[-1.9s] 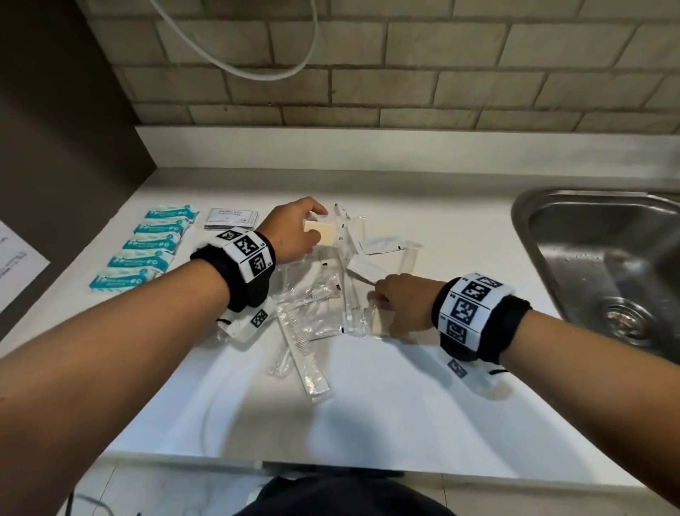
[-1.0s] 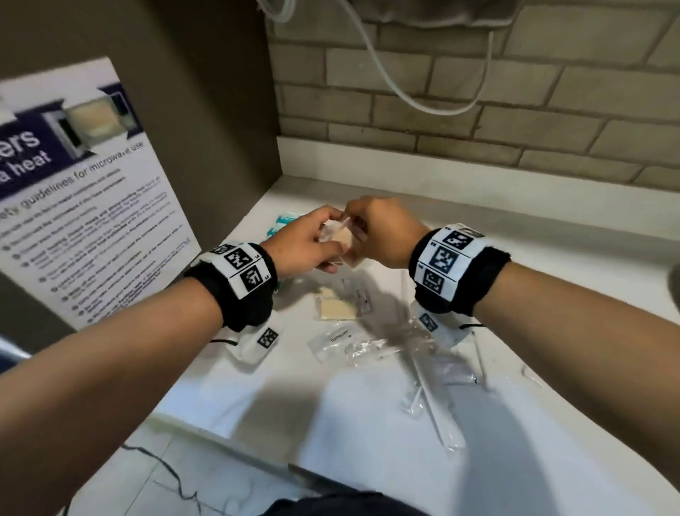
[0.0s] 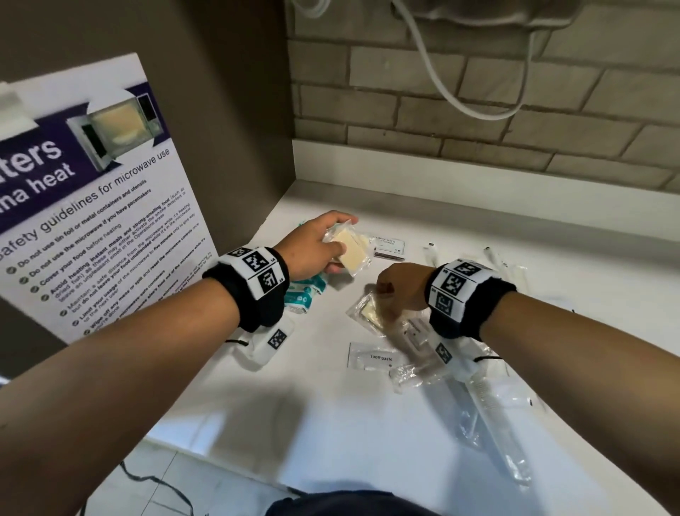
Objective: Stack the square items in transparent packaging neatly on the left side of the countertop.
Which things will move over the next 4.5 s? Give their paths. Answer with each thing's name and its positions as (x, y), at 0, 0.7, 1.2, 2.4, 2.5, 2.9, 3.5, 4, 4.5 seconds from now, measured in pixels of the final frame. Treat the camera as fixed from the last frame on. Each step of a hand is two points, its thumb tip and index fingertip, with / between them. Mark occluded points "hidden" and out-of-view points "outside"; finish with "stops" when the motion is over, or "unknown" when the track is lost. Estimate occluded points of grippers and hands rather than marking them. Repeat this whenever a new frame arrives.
beige square in clear wrapper: (351, 250) (361, 257) (373, 258) (362, 298) (363, 297) (362, 302) (364, 298) (371, 273) (370, 276)
beige square in clear wrapper: (371, 313) (378, 241) hidden hidden hidden hidden hidden hidden hidden
left hand: (343, 249)/(358, 224) (357, 221)/(370, 235) (369, 253)/(375, 239) (360, 310)/(357, 289) (358, 311)/(358, 289) (350, 309)/(354, 299) (357, 307)/(354, 295) (358, 274)/(360, 247) (362, 267)/(348, 248)
right hand: (381, 312)/(385, 307) (370, 256)/(377, 235) (370, 286)/(376, 247) (357, 312)/(364, 293) (361, 319)/(368, 298) (373, 318)/(372, 303) (362, 321)/(371, 295) (381, 283)/(388, 265) (388, 282)/(392, 277)

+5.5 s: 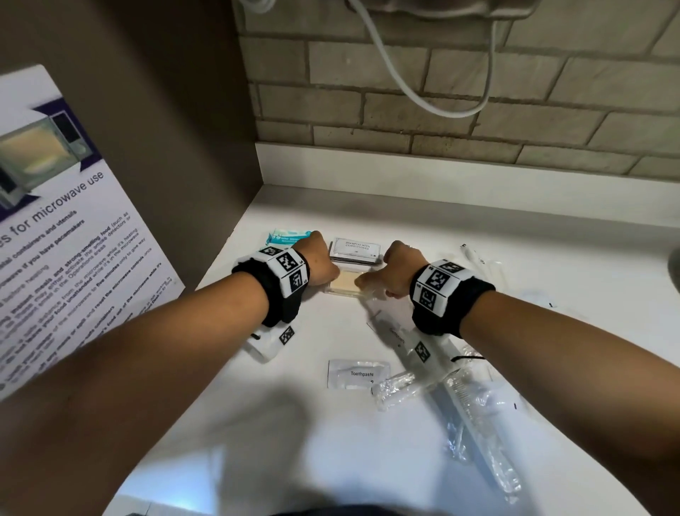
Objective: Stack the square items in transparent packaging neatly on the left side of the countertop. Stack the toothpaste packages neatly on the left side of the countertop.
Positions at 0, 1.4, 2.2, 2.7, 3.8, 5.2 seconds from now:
white toothpaste sachet: hidden (476, 273) (522, 256) (533, 243) (507, 290) (374, 290)
white toothpaste sachet: (530, 305) (530, 305) (540, 304) (509, 294) hidden hidden
white toothpaste sachet: (358, 375) hidden hidden hidden hidden (401, 289)
left hand: (336, 271)/(322, 249) (467, 258)/(479, 266) (505, 248)/(513, 247) (517, 235)/(524, 235) (495, 277)/(501, 273) (389, 305)/(386, 283)
right hand: (358, 284)/(379, 274) (484, 286)/(496, 270) (547, 338)/(536, 315) (530, 307)/(529, 299) (511, 416)/(480, 391) (398, 303)/(395, 284)

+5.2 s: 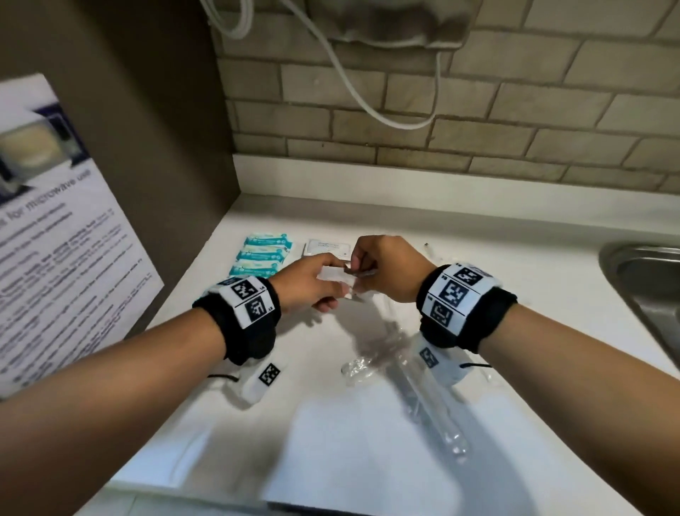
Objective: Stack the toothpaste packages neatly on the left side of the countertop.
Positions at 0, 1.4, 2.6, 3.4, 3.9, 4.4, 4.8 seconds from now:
white toothpaste sachet: (337, 277) (308, 321) (304, 314) (304, 312) (304, 310) (304, 309) (316, 312)
left hand: (350, 289)/(348, 272) (298, 325)/(299, 324) (302, 314)/(296, 305) (300, 328)/(307, 296) (294, 324)/(296, 311) (300, 325)/(303, 298) (366, 263)/(351, 263)
right hand: (358, 287)/(354, 269) (327, 335)/(329, 322) (326, 324)/(328, 314) (319, 335)/(327, 313) (319, 325)/(325, 315) (322, 327)/(323, 303) (404, 260)/(413, 256)

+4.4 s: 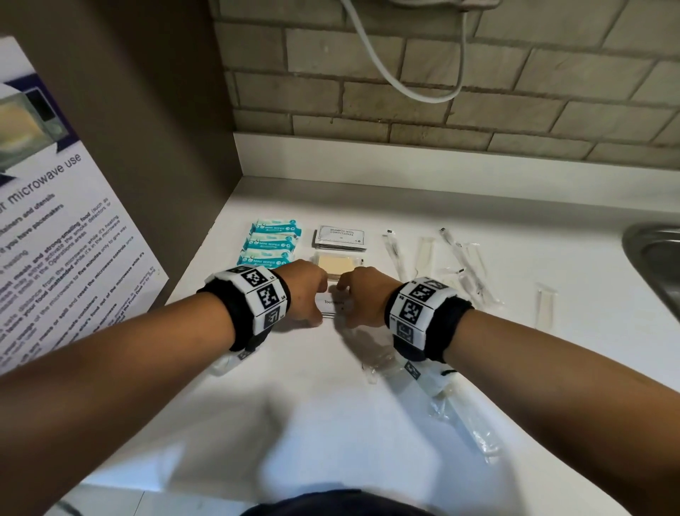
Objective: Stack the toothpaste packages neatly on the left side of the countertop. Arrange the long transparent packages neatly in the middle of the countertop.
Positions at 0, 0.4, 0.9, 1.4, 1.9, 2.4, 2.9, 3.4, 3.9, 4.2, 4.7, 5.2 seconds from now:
wrapped toothbrush bundle: (394, 253) (394, 253) (412, 267) (479, 278) (485, 266) (483, 301) (455, 246) (445, 237) (420, 216) (445, 227) (439, 237) (478, 251)
wrapped toothbrush bundle: (464, 263) (467, 265) (470, 267) (528, 278) (527, 342) (567, 267) (512, 353) (482, 352) (473, 309) (542, 274) (479, 282) (544, 267)
comb in long clear wrapper: (474, 426) (474, 426) (474, 426) (474, 426) (474, 426) (474, 426) (474, 426) (502, 407) (498, 349) (496, 313) stops
left hand: (321, 319)/(321, 289) (391, 253)/(374, 252) (404, 260)/(392, 262) (465, 292)/(441, 272) (474, 273)/(451, 272) (479, 332)/(445, 290) (458, 238)/(440, 231) (450, 230)/(442, 226) (433, 206)/(411, 200) (459, 221)/(430, 209) (451, 226)/(426, 208) (491, 239)/(467, 230)
right hand: (345, 321)/(343, 295) (431, 249)/(438, 244) (453, 272)/(474, 273) (508, 283)/(522, 275) (514, 362)/(523, 363) (528, 276)/(543, 274) (463, 396)/(477, 368) (456, 376)/(476, 369) (456, 329)/(467, 334) (522, 288)/(527, 296) (474, 296)/(468, 292) (498, 282)/(519, 283)

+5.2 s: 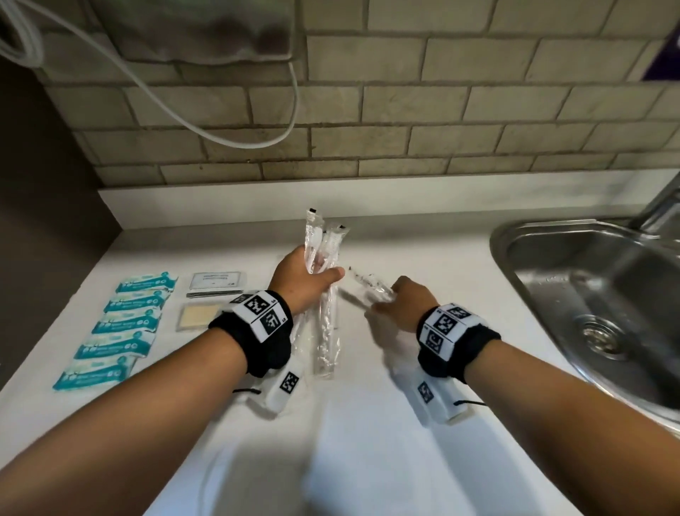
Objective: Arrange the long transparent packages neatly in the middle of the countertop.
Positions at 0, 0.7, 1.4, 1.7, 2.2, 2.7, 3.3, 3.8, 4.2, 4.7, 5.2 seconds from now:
wrapped toothbrush bundle: (323, 282) (410, 296) (403, 317) (398, 303) stops
wrapped toothbrush bundle: (377, 289) (453, 299) (433, 306) (434, 317) stops
comb in long clear wrapper: (313, 348) (313, 348) (313, 348) (313, 348) (313, 348) (313, 348) (313, 348) (279, 380) (265, 359) (267, 341) (268, 327)
comb in long clear wrapper: (288, 285) (288, 285) (288, 285) (288, 285) (288, 285) (288, 285) (288, 285) (288, 285) (288, 285) (280, 270) (284, 289)
comb in long clear wrapper: (331, 321) (331, 321) (331, 321) hidden hidden hidden hidden (295, 332) (305, 323) (316, 314) (316, 311)
comb in long clear wrapper: hidden hidden hidden hidden (358, 321) (360, 311) stops
left hand: (342, 266)/(326, 259) (413, 294)/(410, 299) (419, 308)/(386, 308) (338, 290)/(343, 287) (336, 340)/(335, 318) (354, 346)/(350, 320) (291, 347)/(272, 350) (297, 359)/(281, 335) (289, 336)/(289, 320) (302, 303)/(307, 303) (265, 321)/(269, 322)
right hand: (363, 305)/(389, 301) (438, 304)/(453, 292) (424, 297)/(447, 285) (362, 302)/(358, 294) (364, 339)/(364, 339) (371, 344)/(368, 341) (302, 350)/(305, 347) (304, 369)/(310, 355) (312, 353)/(324, 319) (329, 326)/(334, 321) (291, 337)/(302, 323)

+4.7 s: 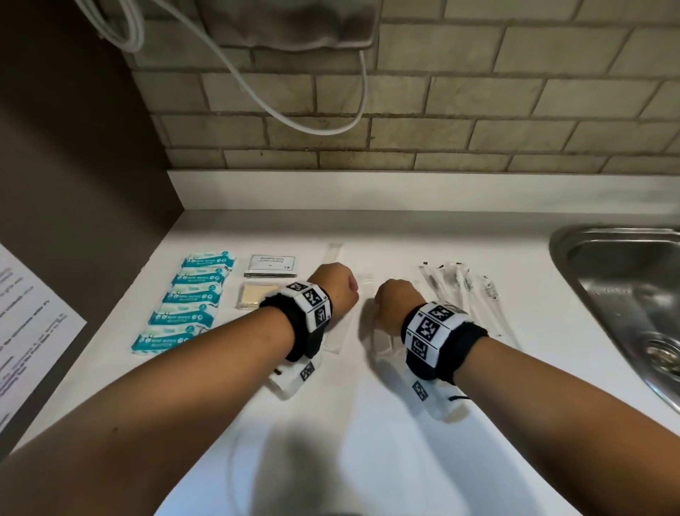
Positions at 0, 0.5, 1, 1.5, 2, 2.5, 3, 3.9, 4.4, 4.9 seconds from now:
comb in long clear wrapper: (321, 325) (321, 312) (321, 299) (315, 303) stops
comb in long clear wrapper: (333, 257) (335, 277) (341, 291) (337, 300) (338, 292) stops
left hand: (352, 292)/(356, 292) (315, 307)/(317, 308) (327, 335)/(319, 324) (321, 342)/(306, 343) (322, 344)/(306, 346) (325, 341)/(310, 340) (391, 335)/(383, 317) (377, 344)/(371, 322) (376, 341)/(370, 323) (398, 345)/(389, 326)
right hand: (378, 316)/(382, 312) (340, 323)/(350, 312) (342, 327)/(343, 329) (337, 341)/(339, 335) (338, 350)/(335, 346) (330, 345)/(338, 339) (395, 341)/(396, 319) (390, 348)/(388, 344) (389, 346)/(387, 343) (420, 342)/(412, 326)

